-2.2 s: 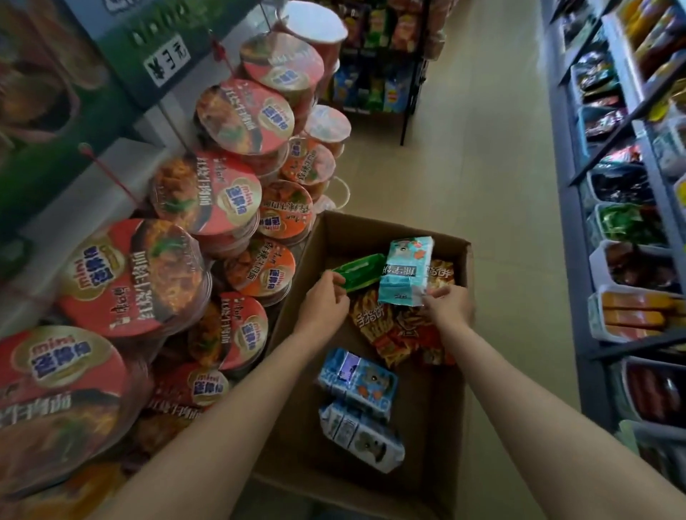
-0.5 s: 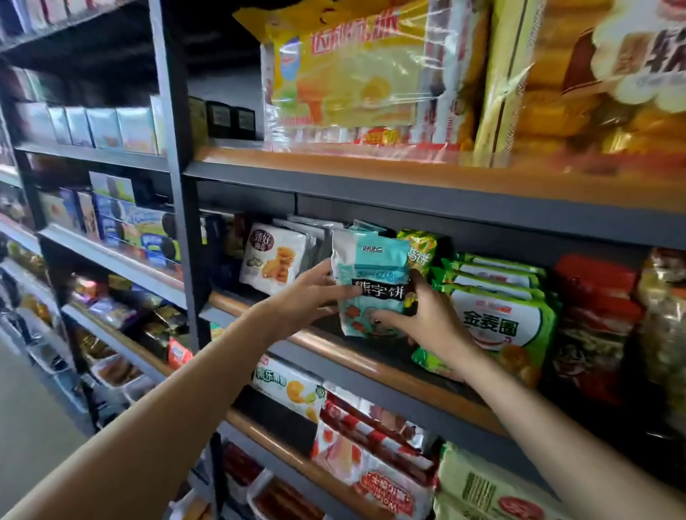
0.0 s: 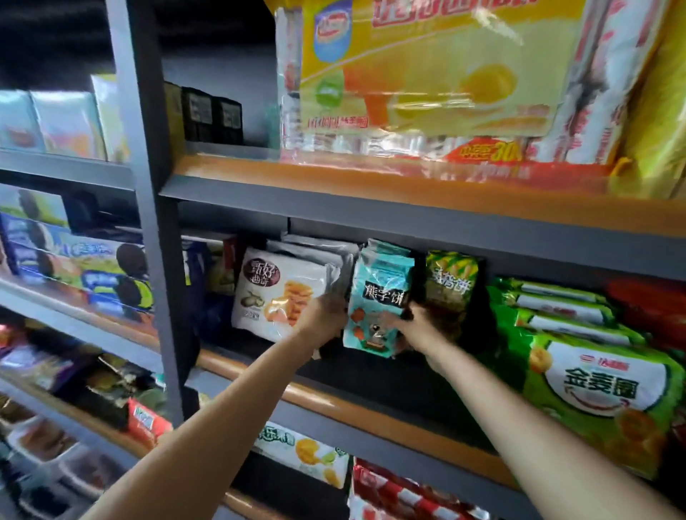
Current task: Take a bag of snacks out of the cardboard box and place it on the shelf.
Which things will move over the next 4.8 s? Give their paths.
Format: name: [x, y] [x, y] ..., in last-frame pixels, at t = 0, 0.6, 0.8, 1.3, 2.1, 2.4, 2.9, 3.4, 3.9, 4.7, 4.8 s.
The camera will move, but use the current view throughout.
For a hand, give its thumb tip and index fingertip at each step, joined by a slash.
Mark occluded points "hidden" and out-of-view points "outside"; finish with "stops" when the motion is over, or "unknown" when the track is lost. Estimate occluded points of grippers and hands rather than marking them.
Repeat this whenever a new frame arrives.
teal bear biscuit bag: [378, 303] [360, 309] stops
brown striped finger biscuit bag: hidden hidden hidden hidden hidden hidden hidden [511, 508] [575, 431] [438, 311] [437, 304]
left hand: [343, 313]/[344, 312] [325, 322]/[315, 298] [226, 414]/[209, 382] unknown
right hand: [381, 315]/[390, 304] [357, 308]/[350, 301] [264, 371]/[247, 369] unknown

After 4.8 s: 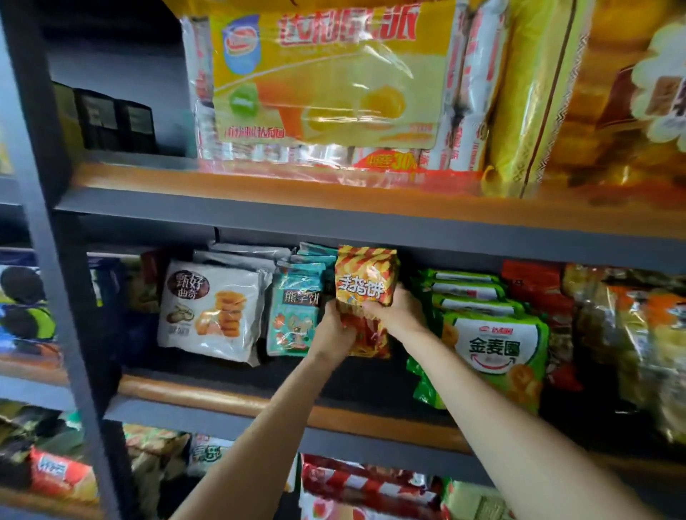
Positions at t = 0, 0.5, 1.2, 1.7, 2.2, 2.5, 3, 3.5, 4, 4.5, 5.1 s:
brown striped finger biscuit bag: [364, 298] [375, 297] [390, 301] stops
red Want Want snack bag: hidden hidden hidden hidden hidden hidden hidden outside [554, 419] [575, 332] [578, 376]
left hand: [349, 325]/[343, 303] [371, 320]/[350, 290] outside unknown
right hand: [360, 300]/[377, 293] [381, 322]/[403, 299] outside unknown

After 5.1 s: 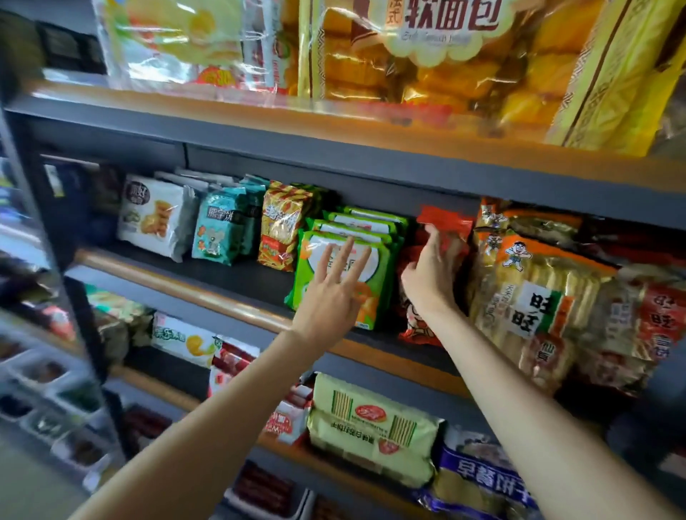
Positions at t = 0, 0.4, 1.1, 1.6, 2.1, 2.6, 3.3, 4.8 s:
blue bear biscuit bag: hidden hidden hidden hidden hidden [111, 340] [233, 225] hidden
left hand: [350, 296]/[362, 267] [79, 459]/[74, 391] unknown
right hand: [418, 267]/[430, 224] [118, 357]/[113, 324] unknown

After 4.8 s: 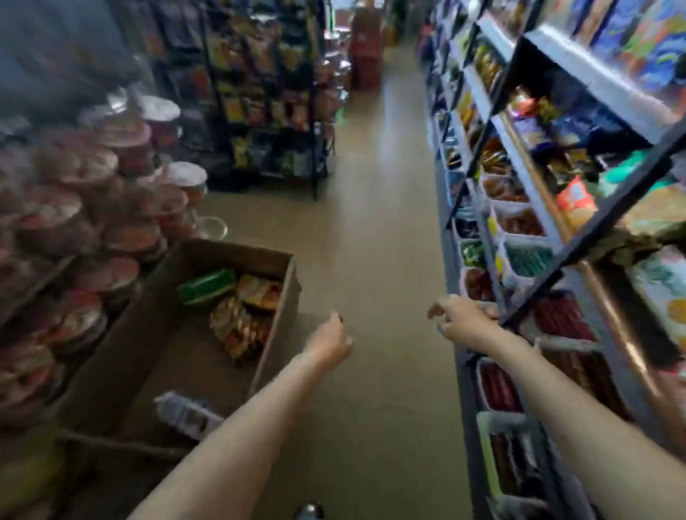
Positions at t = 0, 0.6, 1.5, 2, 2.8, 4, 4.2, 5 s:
blue bear biscuit bag: [190, 415] [186, 411] [394, 222] outside outside outside stops
left hand: [347, 338]/[335, 318] [145, 398]/[146, 396] [367, 206]/[385, 222] outside outside [562, 256]/[560, 256] [360, 338]/[360, 339] [175, 355]/[175, 356]
right hand: [442, 321]/[429, 316] [174, 416]/[188, 366] [353, 249]/[366, 245] outside outside [581, 258]/[578, 255] [445, 300]/[444, 301] [226, 325]/[253, 303]

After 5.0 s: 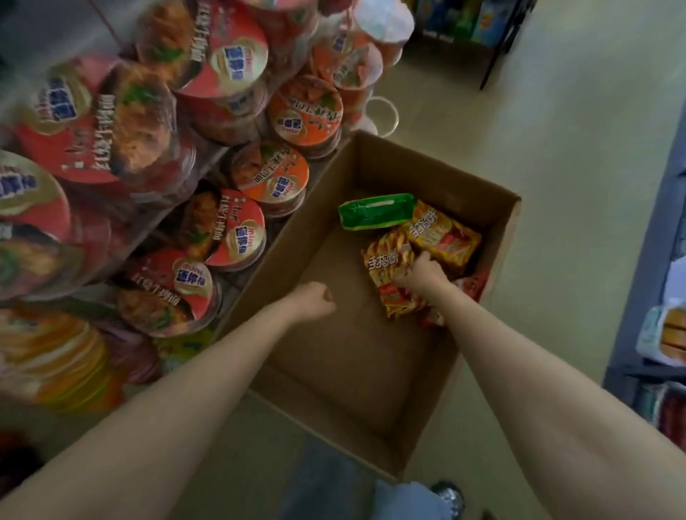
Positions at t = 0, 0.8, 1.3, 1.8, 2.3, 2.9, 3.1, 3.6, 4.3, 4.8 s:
green ring biscuit bag: [376, 211] [376, 211] [376, 211] [376, 211] [376, 211] [376, 211] [376, 211] [376, 211] [373, 212] [406, 184]
right hand: [391, 278]/[425, 251] outside unknown

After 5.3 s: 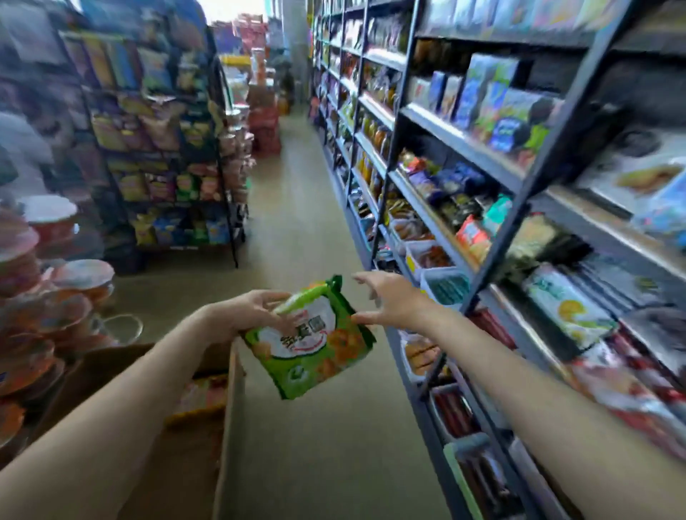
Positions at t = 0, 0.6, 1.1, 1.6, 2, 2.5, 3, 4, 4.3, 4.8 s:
green ring biscuit bag: [308, 337] outside outside outside stops
yellow finger biscuit bag: [189, 398] [189, 398] [189, 398] [189, 398] [189, 398] [189, 398] [198, 399] [583, 252] outside outside
left hand: [300, 336]/[309, 308] outside outside outside [395, 360]/[390, 345] [120, 447]/[108, 444] [102, 483]/[109, 482] [566, 211]/[578, 219] outside [673, 227]/[669, 216]
right hand: [350, 314]/[351, 265] outside outside outside [420, 359]/[417, 333] [187, 437]/[176, 413] [200, 418]/[196, 376] [610, 251]/[606, 243] outside outside

